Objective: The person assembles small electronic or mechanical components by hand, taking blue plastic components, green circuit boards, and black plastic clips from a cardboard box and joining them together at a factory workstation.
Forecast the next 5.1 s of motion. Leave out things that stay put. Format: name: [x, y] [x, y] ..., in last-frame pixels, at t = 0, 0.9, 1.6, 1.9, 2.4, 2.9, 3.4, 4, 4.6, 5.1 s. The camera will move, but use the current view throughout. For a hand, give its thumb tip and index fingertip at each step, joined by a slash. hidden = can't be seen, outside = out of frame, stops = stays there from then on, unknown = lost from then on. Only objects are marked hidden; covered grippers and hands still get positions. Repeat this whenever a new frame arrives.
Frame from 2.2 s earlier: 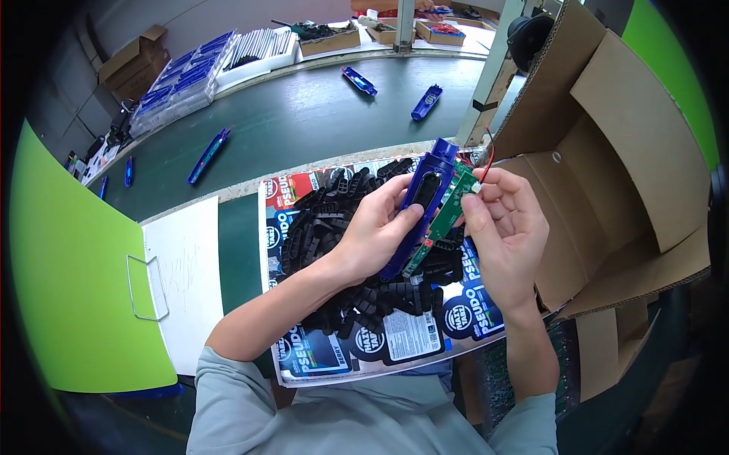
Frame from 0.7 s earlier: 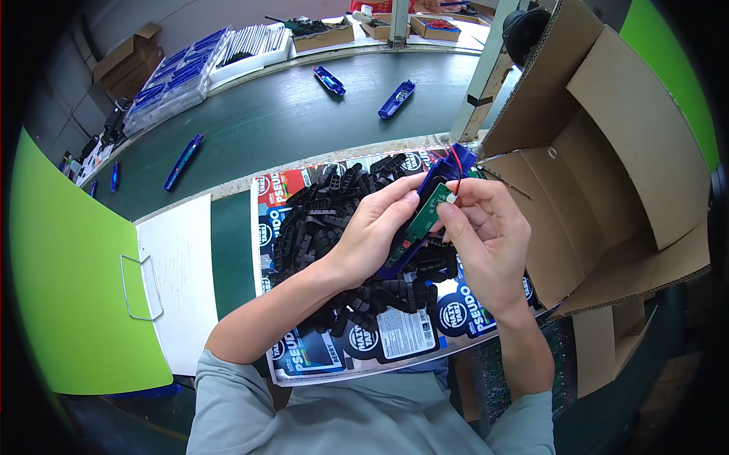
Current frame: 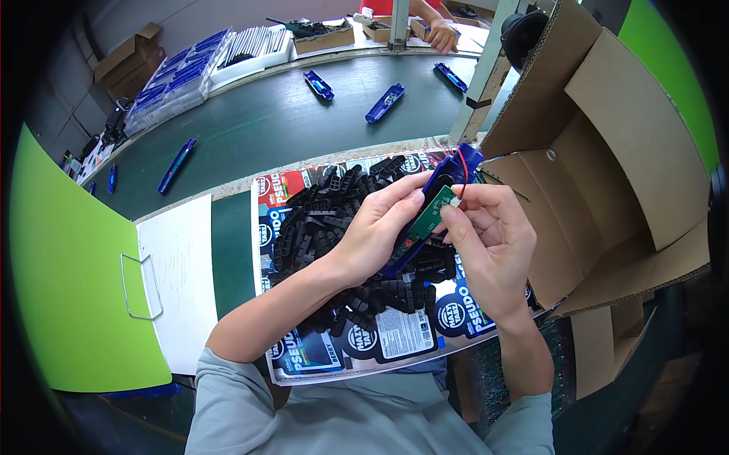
blue plastic shell: [432, 208] [448, 204] [314, 123] [278, 126] [268, 123] [239, 147] stops
green circuit board with wires: [426, 223] [458, 193] [318, 111] [280, 122] [261, 132] [243, 143] stops
blue plastic shell: [385, 104] [385, 104] [385, 104] [385, 104] [385, 104] [361, 72] [440, 168] [456, 207] [445, 192] [414, 179]
black plastic clip: hidden hidden hidden hidden hidden [428, 213] [454, 197] [450, 193] [446, 189] [408, 180]
left hand: [420, 193]/[437, 173] [435, 215]/[445, 182] [309, 125]/[315, 110] [270, 134]/[273, 121] [257, 129]/[259, 117] [331, 113]/[329, 105] [412, 181]/[422, 161] [440, 215]/[443, 199] [427, 199]/[426, 187] [397, 190]/[399, 175]
right hand: [448, 213]/[455, 189] [445, 201]/[482, 165] [417, 216]/[420, 212] [414, 230]/[418, 223] [419, 228]/[413, 207] [428, 217]/[431, 203] [468, 195]/[478, 189] [472, 207]/[503, 189] [470, 183]/[479, 166] [463, 188]/[467, 180]

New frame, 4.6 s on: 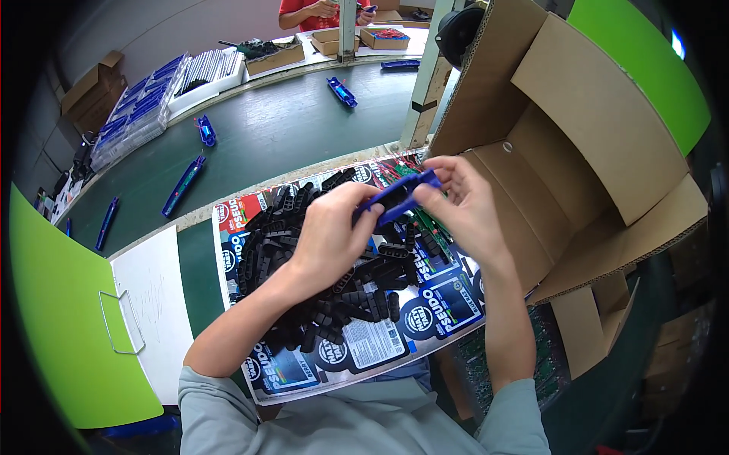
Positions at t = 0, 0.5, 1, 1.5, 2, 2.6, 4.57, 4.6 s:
blue plastic shell: [393, 200] [352, 192] [353, 198] [356, 204] [354, 207] [352, 210] [342, 173] [326, 164]
black plastic clip: [394, 197] [357, 193] [361, 198] [362, 200] [364, 202] [368, 189] hidden hidden
green circuit board with wires: hidden hidden hidden [421, 207] [440, 170] [414, 226] [348, 161] [332, 152]
left hand: [376, 209]/[374, 197] [346, 204]/[348, 188] [350, 211]/[353, 198] [353, 212]/[355, 198] [355, 215]/[359, 202] [359, 200]/[369, 186] [337, 183]/[338, 158] [325, 173]/[326, 149]
right hand: [418, 188]/[427, 170] [418, 192]/[421, 184] [418, 204]/[414, 190] [426, 209]/[424, 200] [428, 184]/[446, 167] [436, 178]/[440, 157] [391, 205]/[408, 178] [393, 209]/[400, 191]

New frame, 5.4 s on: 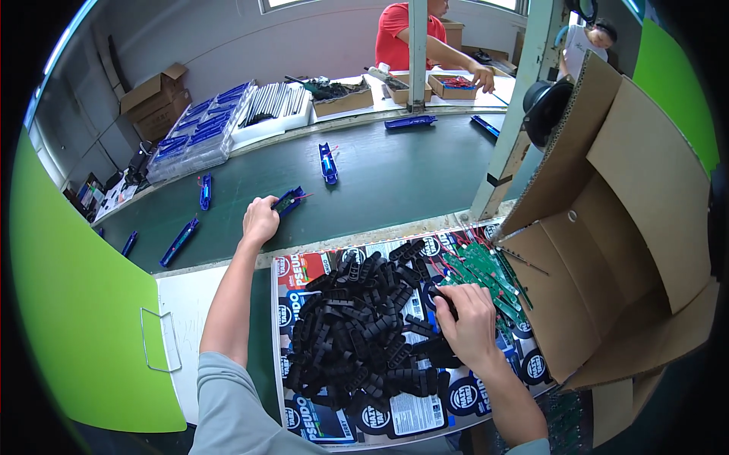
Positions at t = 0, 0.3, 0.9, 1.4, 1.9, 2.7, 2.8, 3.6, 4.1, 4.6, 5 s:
blue plastic shell: [280, 207] [269, 206] [235, 213] stops
green circuit board with wires: [284, 205] [273, 204] [237, 212] stops
blue plastic shell: [410, 122] [410, 122] [410, 122] [410, 122] [400, 128] [319, 208] [310, 234] [360, 272] [391, 270] [395, 271] [397, 282]
black plastic clip: [442, 297] [443, 310] [443, 314] hidden hidden hidden hidden [446, 307] [435, 298] [384, 291] [381, 287]
left hand: [272, 210]/[275, 201] [262, 209]/[263, 198] [315, 282]/[316, 264] [319, 280]/[319, 265] [319, 290]/[316, 269] [294, 262]/[299, 248] [282, 256]/[292, 245] [363, 288]/[370, 261] [373, 298]/[378, 269] [381, 305]/[386, 286] [372, 305]/[379, 289]
right hand: [438, 300]/[444, 293] [437, 308]/[441, 302] [431, 312]/[436, 304] [416, 195]/[421, 188] [376, 145]/[379, 144] [322, 250]/[317, 235] [319, 281]/[312, 263] [443, 307]/[453, 303] [446, 294]/[445, 282] [394, 291]/[400, 289] [399, 290]/[418, 258]

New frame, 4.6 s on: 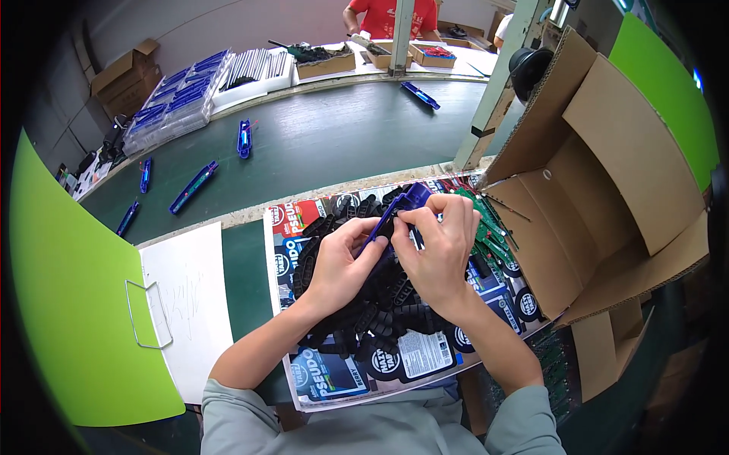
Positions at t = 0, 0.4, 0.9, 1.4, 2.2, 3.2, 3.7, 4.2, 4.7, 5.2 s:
blue plastic shell: [390, 216] [395, 226] [382, 220] [384, 223] [384, 228] [387, 228] [390, 232] [363, 216] [283, 155] [268, 160]
green circuit board with wires: hidden hidden [465, 210] [478, 196] [426, 235] [390, 242] [395, 224] [366, 204] [286, 149] [271, 156]
left hand: [385, 242]/[387, 224] [377, 242]/[384, 224] [377, 233]/[381, 213] [378, 235]/[382, 215] [380, 235]/[384, 210] [374, 227]/[386, 203] [388, 250]/[393, 215] [360, 224]/[363, 193] [278, 156]/[281, 142] [264, 166]/[264, 159]
right hand: [400, 224]/[407, 220] [403, 224]/[420, 194] [466, 200]/[469, 199] [481, 182]/[480, 171] [439, 201]/[442, 185] [403, 225]/[408, 198] [400, 225]/[420, 191] [405, 232]/[430, 192] [416, 245]/[418, 242] [405, 256]/[410, 252]

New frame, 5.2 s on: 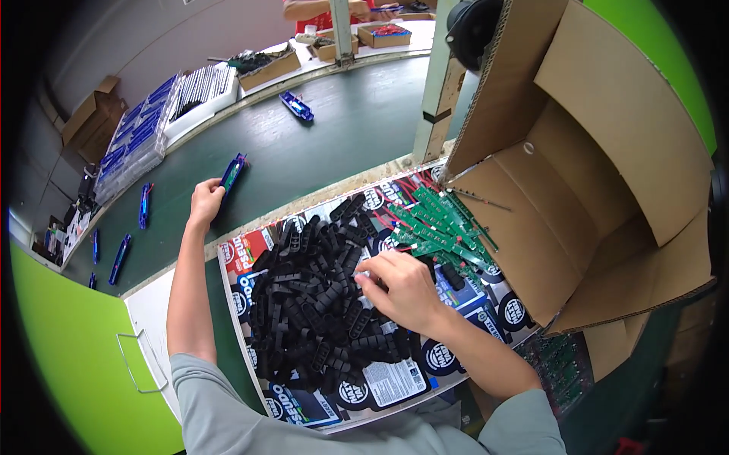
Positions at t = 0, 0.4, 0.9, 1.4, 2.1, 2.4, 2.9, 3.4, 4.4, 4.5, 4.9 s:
blue plastic shell: [228, 182] [144, 213] stops
green circuit board with wires: [231, 176] [144, 209] stops
black plastic clip: [372, 276] [377, 278] [376, 287] [384, 280] [392, 270] [396, 271] [392, 281] [391, 280] [387, 283] [387, 284] [392, 275]
left hand: [221, 192]/[221, 184] [283, 256]/[285, 233] [291, 277]/[292, 246] [294, 275]/[293, 250] [298, 273]/[295, 247] [300, 273]/[297, 248] [297, 274]/[295, 250] [294, 275]/[293, 251] unknown
right hand: [362, 278]/[367, 274] [365, 281]/[370, 273] [371, 292]/[364, 276] [378, 284]/[373, 272] [384, 274]/[378, 258] [387, 275]/[383, 263] [380, 282]/[376, 270] [382, 282]/[376, 271] [380, 285]/[373, 275] [379, 285]/[372, 274] [384, 279]/[381, 267]

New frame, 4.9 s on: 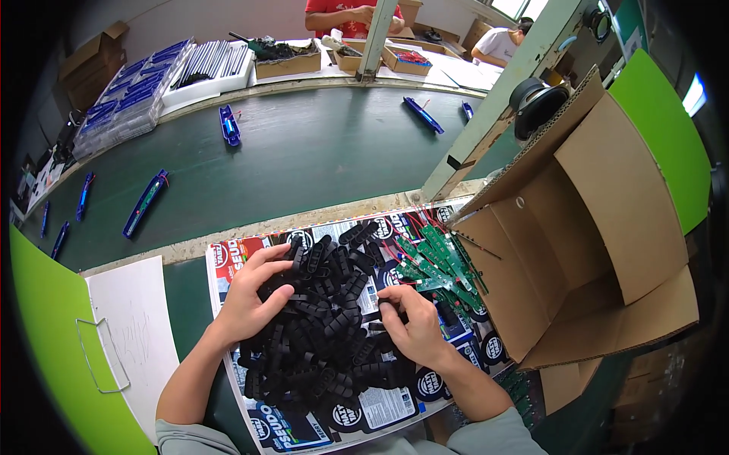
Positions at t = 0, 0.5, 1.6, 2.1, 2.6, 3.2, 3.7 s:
black plastic clip: [391, 305] [405, 291] [396, 298] [388, 299] stops
right hand: [382, 307]/[381, 296] [410, 282]/[404, 270] [397, 295]/[395, 280] stops

